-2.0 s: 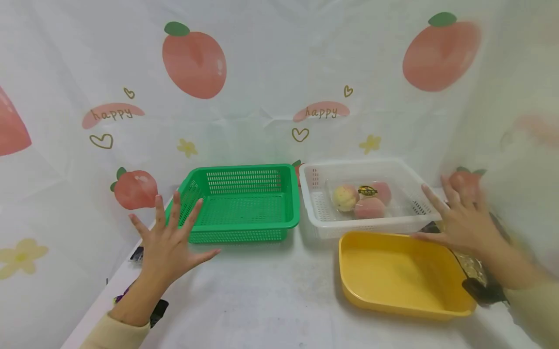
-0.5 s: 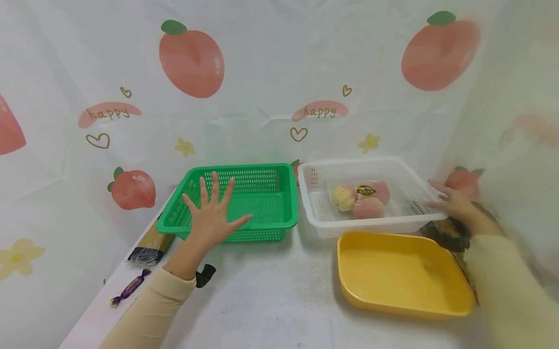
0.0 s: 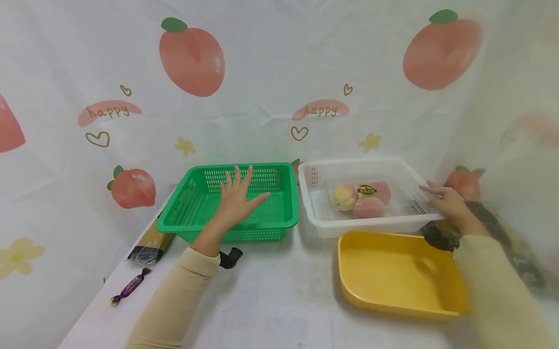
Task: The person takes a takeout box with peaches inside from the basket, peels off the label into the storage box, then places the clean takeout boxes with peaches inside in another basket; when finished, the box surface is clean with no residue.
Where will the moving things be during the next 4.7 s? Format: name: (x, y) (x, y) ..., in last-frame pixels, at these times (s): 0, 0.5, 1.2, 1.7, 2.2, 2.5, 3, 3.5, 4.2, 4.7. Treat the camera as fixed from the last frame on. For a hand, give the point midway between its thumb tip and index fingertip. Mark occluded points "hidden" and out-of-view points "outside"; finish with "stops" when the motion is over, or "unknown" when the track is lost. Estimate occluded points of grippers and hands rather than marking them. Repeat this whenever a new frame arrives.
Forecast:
left hand: (257, 179) (283, 165) (319, 166) (318, 172) (324, 184) unknown

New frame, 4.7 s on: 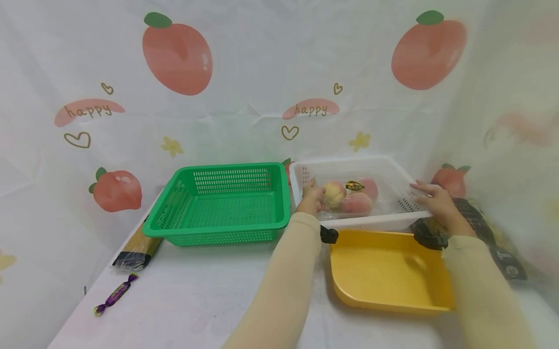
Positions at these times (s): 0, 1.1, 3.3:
clear plastic takeout box of peaches: (352, 196) (358, 189) (341, 214)
black and gold label sticker: (354, 185) (360, 176) (339, 199)
left hand: (317, 184) (321, 172) (283, 191)

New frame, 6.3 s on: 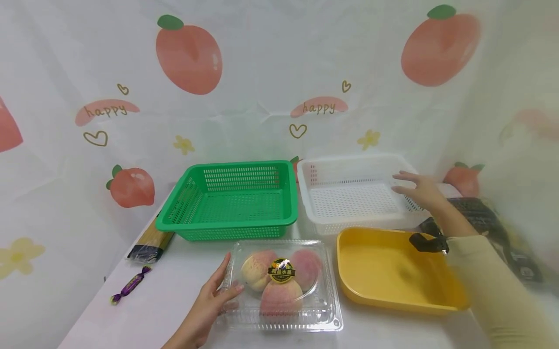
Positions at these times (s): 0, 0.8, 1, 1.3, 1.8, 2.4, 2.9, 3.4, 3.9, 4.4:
right hand: (392, 182) (310, 215) (293, 233) (276, 257) (272, 269) (272, 267) (272, 267) (275, 267) stops

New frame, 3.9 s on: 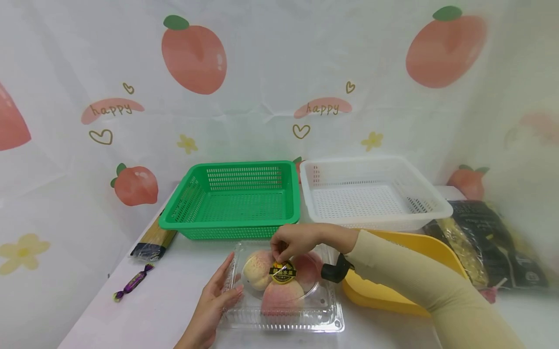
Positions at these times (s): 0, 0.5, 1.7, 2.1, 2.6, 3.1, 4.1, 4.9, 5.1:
black and gold label sticker: (283, 271) (283, 271) (283, 271) (289, 259) (304, 254) (324, 246) (364, 255) (370, 266) (371, 268)
right hand: (277, 265) (278, 265) (281, 263) (288, 254) (305, 248) (325, 242) (368, 250) (375, 259) (375, 261)

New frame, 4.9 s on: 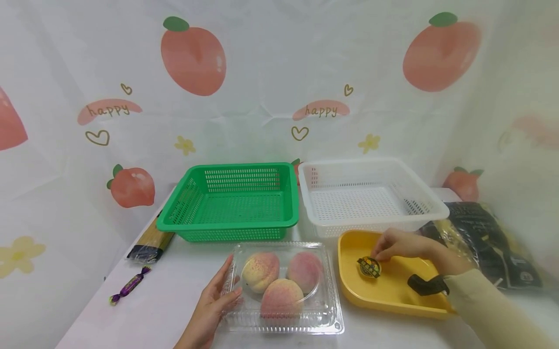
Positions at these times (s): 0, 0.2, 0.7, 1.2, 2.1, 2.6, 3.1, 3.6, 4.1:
clear plastic takeout box of peaches: (282, 287) (283, 287) (282, 287) (278, 289) (265, 290) (253, 290) (242, 291) (234, 292) (227, 294)
right hand: (374, 260) (374, 262) (373, 259) (357, 249) (308, 210) (291, 194) (284, 190) (286, 190) (286, 201)

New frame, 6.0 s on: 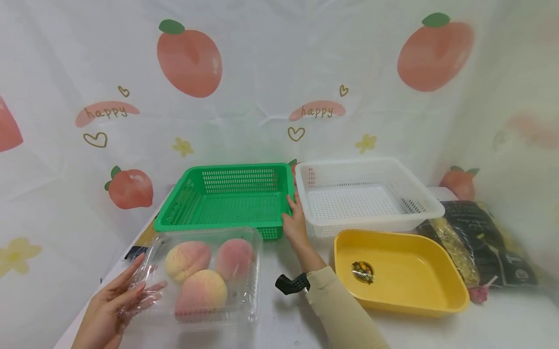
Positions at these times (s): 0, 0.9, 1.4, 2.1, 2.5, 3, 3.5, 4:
clear plastic takeout box of peaches: (204, 276) (213, 208) (220, 189) (227, 181) (234, 186) (241, 190) (246, 193) (247, 196)
left hand: (137, 271) (153, 204) (165, 175) (182, 169) (193, 171) (204, 175) (207, 181) (212, 187)

